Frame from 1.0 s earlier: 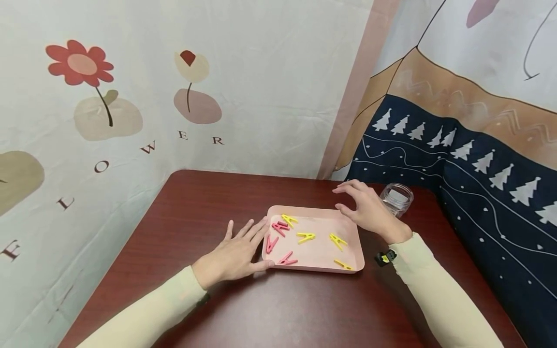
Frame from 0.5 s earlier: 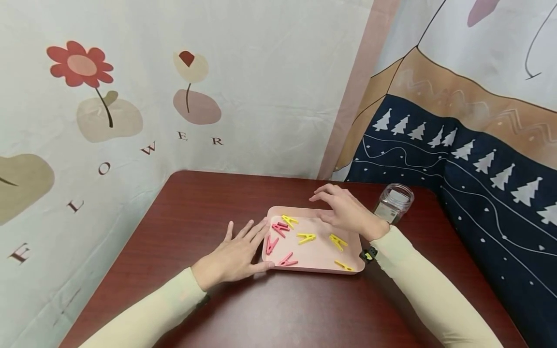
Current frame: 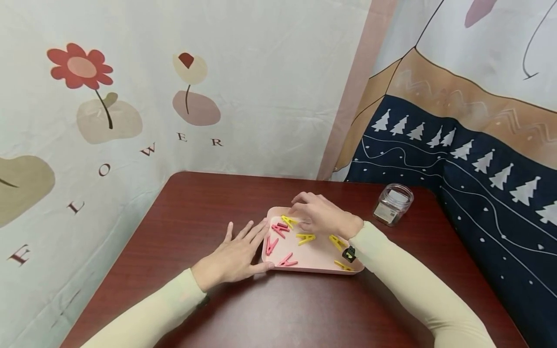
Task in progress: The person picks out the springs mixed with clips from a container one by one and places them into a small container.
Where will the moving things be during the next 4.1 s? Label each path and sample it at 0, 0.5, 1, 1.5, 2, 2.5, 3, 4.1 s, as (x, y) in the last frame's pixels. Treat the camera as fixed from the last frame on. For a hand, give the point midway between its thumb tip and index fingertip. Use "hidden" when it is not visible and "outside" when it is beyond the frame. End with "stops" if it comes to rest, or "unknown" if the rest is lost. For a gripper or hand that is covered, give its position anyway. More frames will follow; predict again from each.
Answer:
small red spring: (283, 226) (283, 226) (282, 224) (282, 225) (284, 224) (287, 221) (290, 218) (314, 208)
right hand: (286, 222) (274, 225) (273, 227) (273, 225) (276, 225) (280, 224) (284, 222) (309, 211)

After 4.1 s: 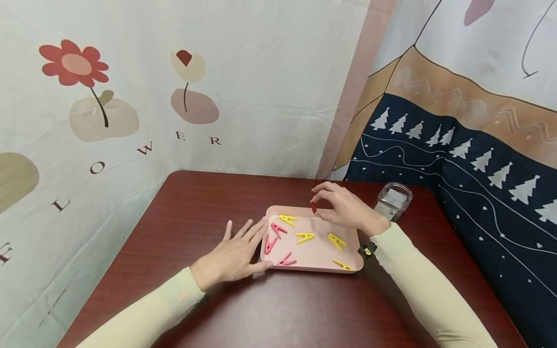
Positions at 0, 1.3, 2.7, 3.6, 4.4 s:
small red spring: (313, 207) (353, 196) (390, 189) hidden hidden
right hand: (308, 211) (347, 199) (385, 190) stops

